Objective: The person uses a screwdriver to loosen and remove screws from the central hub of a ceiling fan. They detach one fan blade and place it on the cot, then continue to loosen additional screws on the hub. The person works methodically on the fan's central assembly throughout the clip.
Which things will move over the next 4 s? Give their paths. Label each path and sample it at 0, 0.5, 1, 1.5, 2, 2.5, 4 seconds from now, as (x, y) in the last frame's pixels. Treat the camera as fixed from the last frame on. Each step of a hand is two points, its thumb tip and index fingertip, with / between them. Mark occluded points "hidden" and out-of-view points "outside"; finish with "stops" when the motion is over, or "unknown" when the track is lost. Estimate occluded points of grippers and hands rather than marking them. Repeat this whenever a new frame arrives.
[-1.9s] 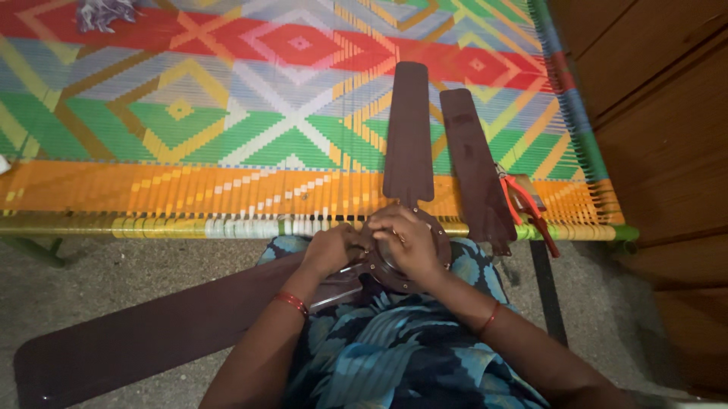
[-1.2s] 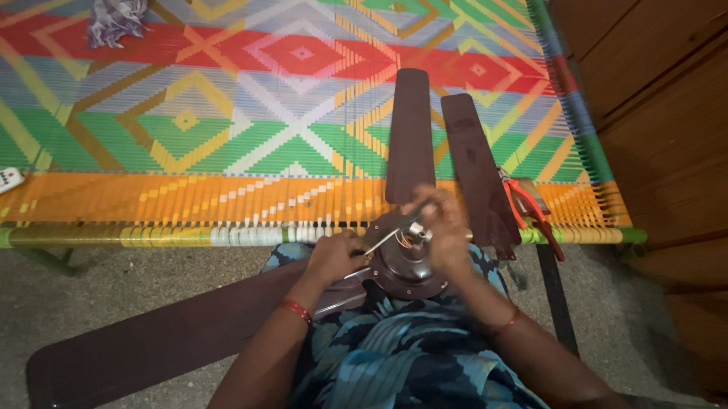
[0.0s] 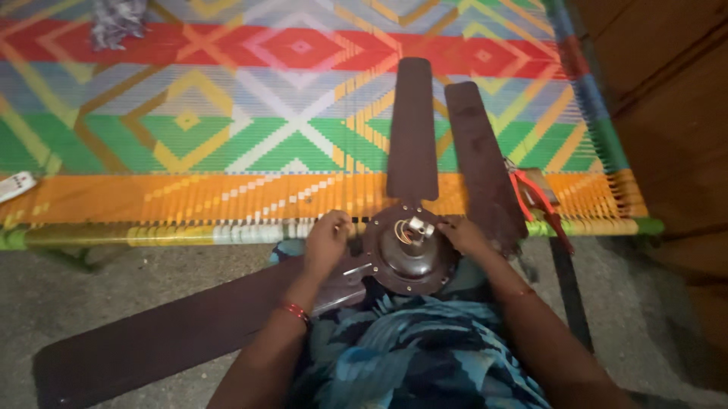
brown fan blade: (188, 332) (197, 334) (202, 345) (199, 350) (187, 341) (185, 343) (186, 349)
small metal screw: (340, 227) (276, 201) (289, 195) hidden hidden hidden hidden
left hand: (347, 223)/(346, 219) (282, 198)/(283, 192) (291, 193)/(295, 191) (292, 199)/(293, 188) (339, 207)/(335, 201) (356, 221)/(358, 224) (370, 240)/(366, 225)
right hand: (439, 225)/(441, 222) (441, 225)/(443, 221) (441, 230)/(443, 223) (442, 235)/(443, 228) (443, 231)/(447, 218) (346, 284)/(304, 273) (393, 237)/(389, 213)

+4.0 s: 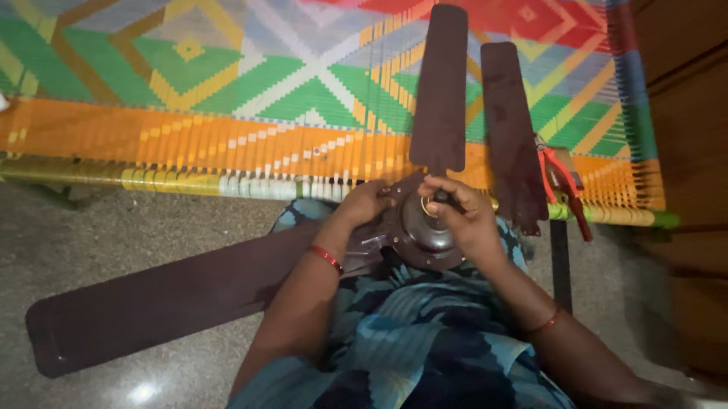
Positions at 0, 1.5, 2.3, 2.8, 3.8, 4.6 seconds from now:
black-handled screwdriver: (430, 204) (416, 229) (410, 231) (410, 235) (420, 228) (422, 229)
left hand: (392, 203)/(388, 186) (392, 205)/(399, 188) (394, 207)/(401, 192) (395, 206)/(400, 203) (399, 207)/(400, 195) (398, 207)/(400, 194)
right hand: (431, 207)/(429, 180) (424, 231)/(412, 214) (419, 234)/(405, 223) (409, 233)/(422, 224) (421, 219)/(433, 211) (423, 228)/(430, 212)

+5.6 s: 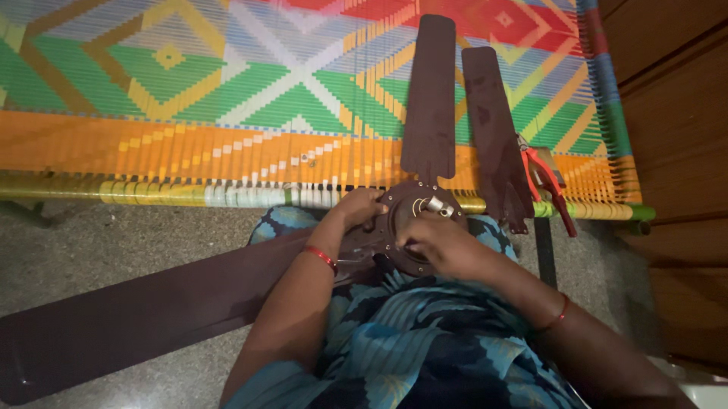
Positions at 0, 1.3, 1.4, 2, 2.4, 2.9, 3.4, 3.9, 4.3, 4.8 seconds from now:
brown fan blade: (171, 309) (175, 303) (177, 301) (178, 311) (179, 302) (183, 301) (183, 297) (179, 295) (178, 294) (197, 303)
black-handled screwdriver: (403, 243) (413, 226) (415, 227) (414, 225) (413, 223) (413, 221) (415, 225) hidden hidden hidden
left hand: (386, 209)/(389, 204) (385, 209)/(388, 199) (385, 207)/(384, 194) (384, 202)/(385, 188) (384, 199)/(382, 187) (385, 199)/(385, 187) (383, 201)/(381, 190) (383, 202)/(384, 190) (380, 200)/(381, 192) (385, 189)/(382, 191)
right hand: (412, 248)/(404, 243) (412, 226)/(411, 203) (416, 224)/(415, 198) (407, 231)/(395, 196) (402, 233)/(385, 214) (408, 226)/(407, 214) (408, 232)/(406, 213) (409, 235)/(397, 224) (402, 240)/(399, 233) (425, 223)/(408, 211)

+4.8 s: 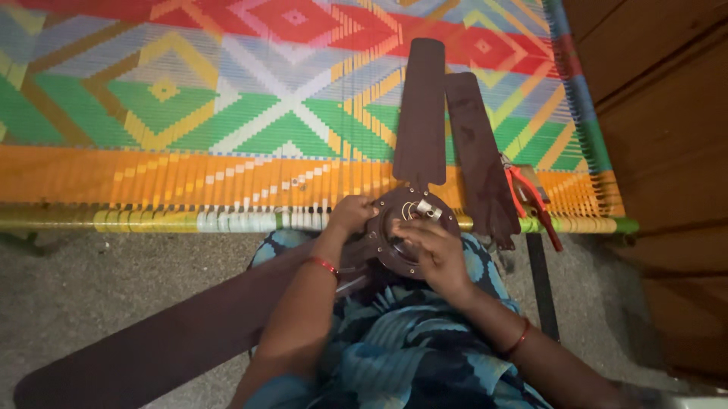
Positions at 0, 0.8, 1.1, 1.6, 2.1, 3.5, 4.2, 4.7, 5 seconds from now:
brown fan blade: (193, 329) (207, 330) (208, 329) (212, 327) (205, 339) (220, 322) (239, 316) stops
right hand: (414, 242)/(397, 231) (416, 241)/(396, 236) (408, 238)/(390, 233) (404, 242)/(394, 232) (418, 234)/(407, 220) (420, 236)/(415, 232) (411, 244)/(409, 236) (410, 249)/(412, 234) (423, 236)/(421, 223)

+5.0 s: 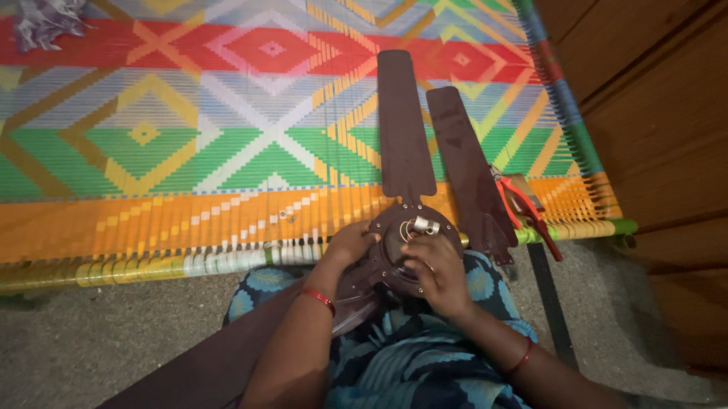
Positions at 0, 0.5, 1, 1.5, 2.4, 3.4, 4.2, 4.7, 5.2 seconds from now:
brown fan blade: (231, 360) (230, 361) (230, 357) (243, 345) (234, 354) (206, 372) (204, 384) (208, 370) (217, 354)
black-handled screwdriver: (403, 261) (400, 263) (397, 265) (399, 263) (404, 259) hidden (419, 246) hidden hidden
right hand: (411, 262)/(407, 250) (410, 261)/(398, 255) (404, 272)/(397, 251) (424, 252)/(409, 234) (406, 265)/(399, 247) (410, 253)/(401, 233) (430, 224)/(431, 209) (447, 227)/(463, 212) (441, 234)/(440, 236)

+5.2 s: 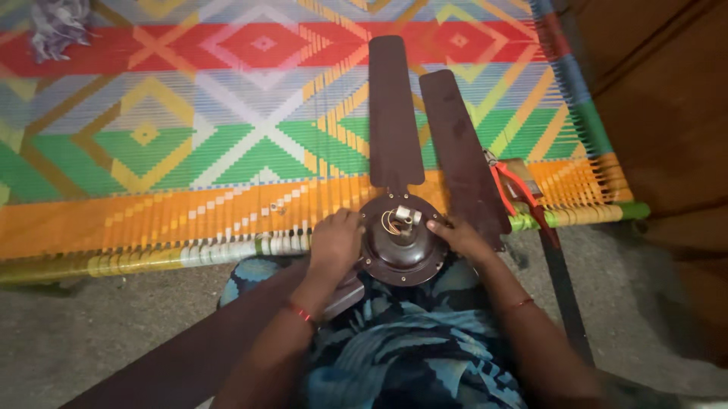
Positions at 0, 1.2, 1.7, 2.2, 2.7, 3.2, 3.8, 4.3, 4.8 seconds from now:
brown fan blade: (207, 347) (193, 353) (191, 353) (205, 355) (205, 355) (205, 355) (205, 355) (207, 340) (220, 330)
small metal screw: hidden (364, 264) (348, 231) (256, 206) (268, 215) (272, 214) hidden hidden hidden
left hand: (362, 229)/(357, 219) (364, 268)/(366, 265) (346, 238)/(345, 234) (253, 204)/(253, 196) (257, 214)/(259, 209) (260, 215)/(263, 215) (284, 210)/(287, 205) (293, 263)/(279, 260) (281, 258)/(271, 246)

